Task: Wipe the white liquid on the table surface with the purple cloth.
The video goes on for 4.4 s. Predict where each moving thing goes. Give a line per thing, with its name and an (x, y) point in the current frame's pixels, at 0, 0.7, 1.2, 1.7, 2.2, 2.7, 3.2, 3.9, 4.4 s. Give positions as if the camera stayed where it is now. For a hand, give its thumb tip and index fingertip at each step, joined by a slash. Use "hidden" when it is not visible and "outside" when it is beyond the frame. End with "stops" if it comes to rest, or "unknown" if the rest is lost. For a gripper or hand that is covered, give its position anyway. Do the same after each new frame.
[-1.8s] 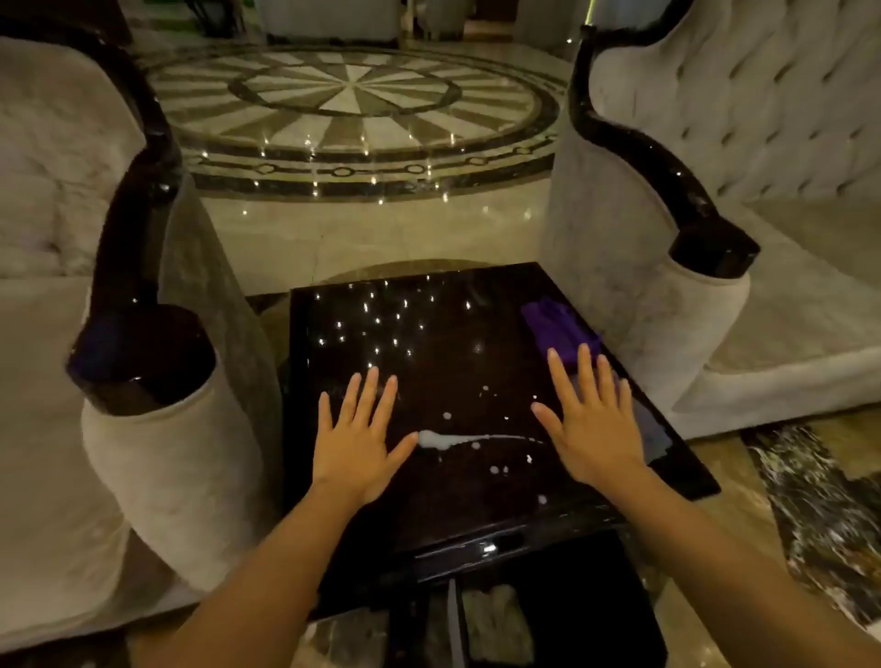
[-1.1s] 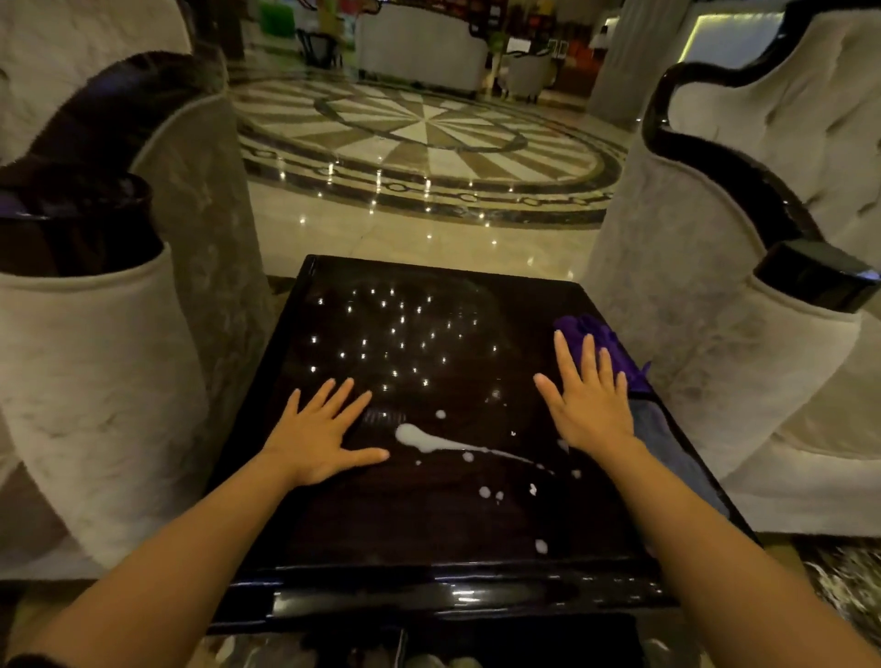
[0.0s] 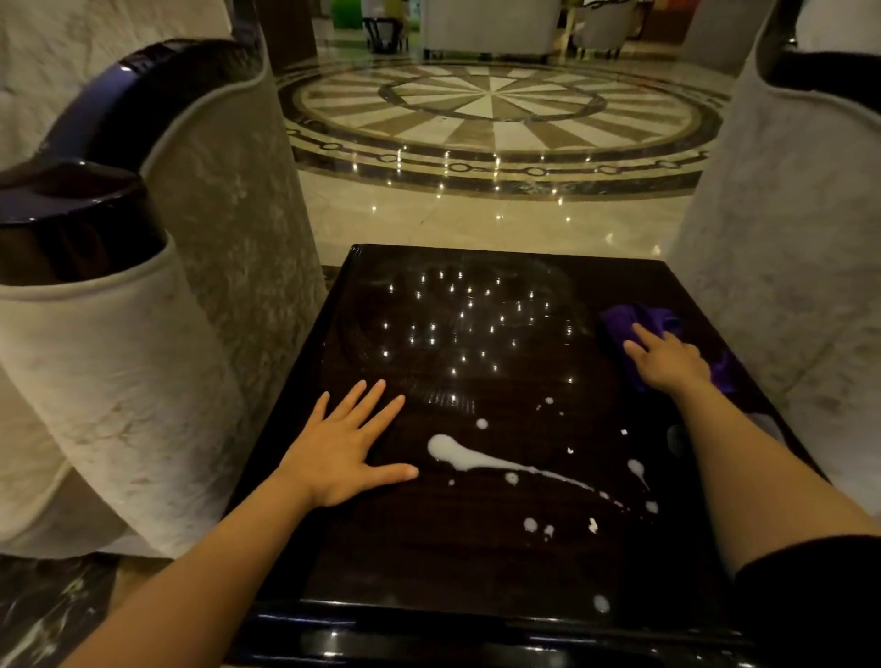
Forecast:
purple cloth: (647, 336) (504, 387) (468, 462) (520, 626) outside (627, 454) (588, 392) (595, 541) outside
left hand: (412, 473)/(399, 386) (393, 432)/(396, 390) (399, 452)/(392, 403) (396, 463)/(390, 414) (397, 461)/(391, 413) (397, 459)/(391, 412) (396, 460)/(390, 411) (396, 463)/(390, 413) (409, 458)/(406, 408)
right hand: (625, 339)/(638, 322) (481, 380)/(482, 371) (460, 478)/(456, 437) (518, 594)/(505, 558) outside/(587, 660) (613, 403)/(601, 385) (586, 389)/(579, 378) (598, 529)/(579, 493) outside

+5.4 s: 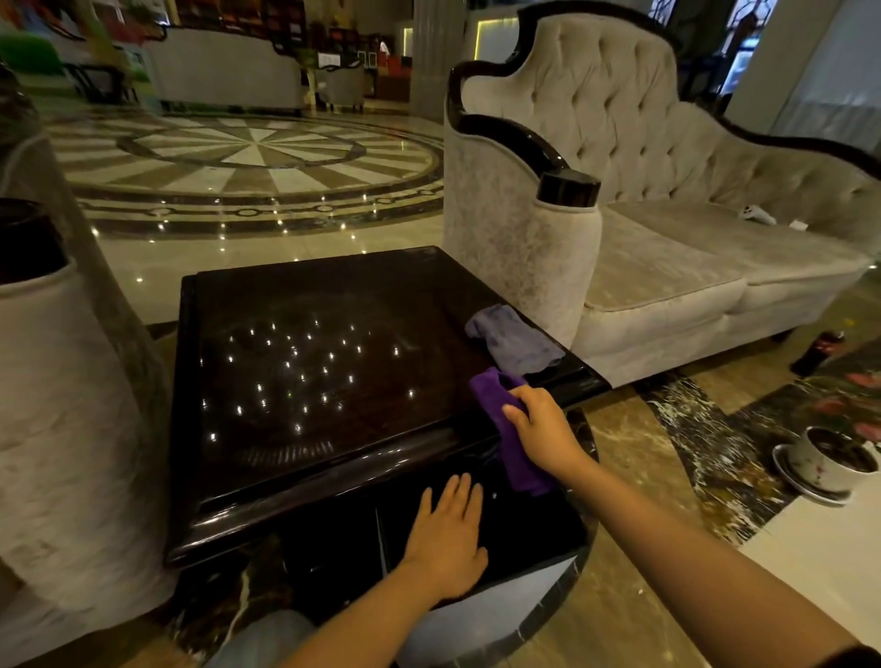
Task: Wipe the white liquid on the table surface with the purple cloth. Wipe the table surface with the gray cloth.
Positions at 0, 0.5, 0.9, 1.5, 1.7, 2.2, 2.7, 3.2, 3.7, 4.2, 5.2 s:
purple cloth: (507, 424) (511, 382) (490, 292) (456, 288) (454, 287) (466, 291) stops
gray cloth: (513, 340) (513, 340) (513, 340) (513, 340) (513, 340) (513, 340) (441, 299) (396, 308) (378, 374) (476, 389) (430, 317)
left hand: (485, 543)/(479, 476) (475, 446)/(474, 391) (355, 351)/(344, 330) (356, 355)/(347, 335) (356, 354)/(347, 334) (354, 352)/(345, 333) (299, 386)/(281, 358) (292, 398)/(274, 373) stops
right hand: (502, 403)/(499, 399) (508, 355)/(502, 353) (487, 269)/(485, 267) (454, 290)/(455, 280) (458, 286)/(464, 272) (477, 341)/(490, 317) (436, 311)/(425, 287) (366, 325)/(365, 309) (351, 421)/(326, 408) (450, 420)/(439, 421) (399, 333)/(392, 323)

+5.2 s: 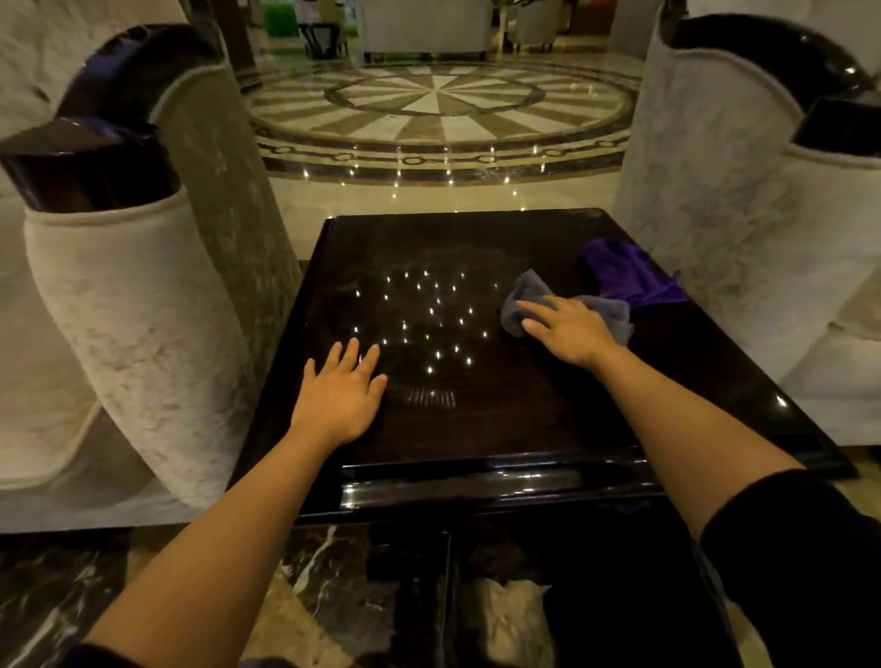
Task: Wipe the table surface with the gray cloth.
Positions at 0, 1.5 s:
gray cloth: (564, 311) (676, 365)
right hand: (524, 317)/(519, 301) (644, 341)/(657, 314)

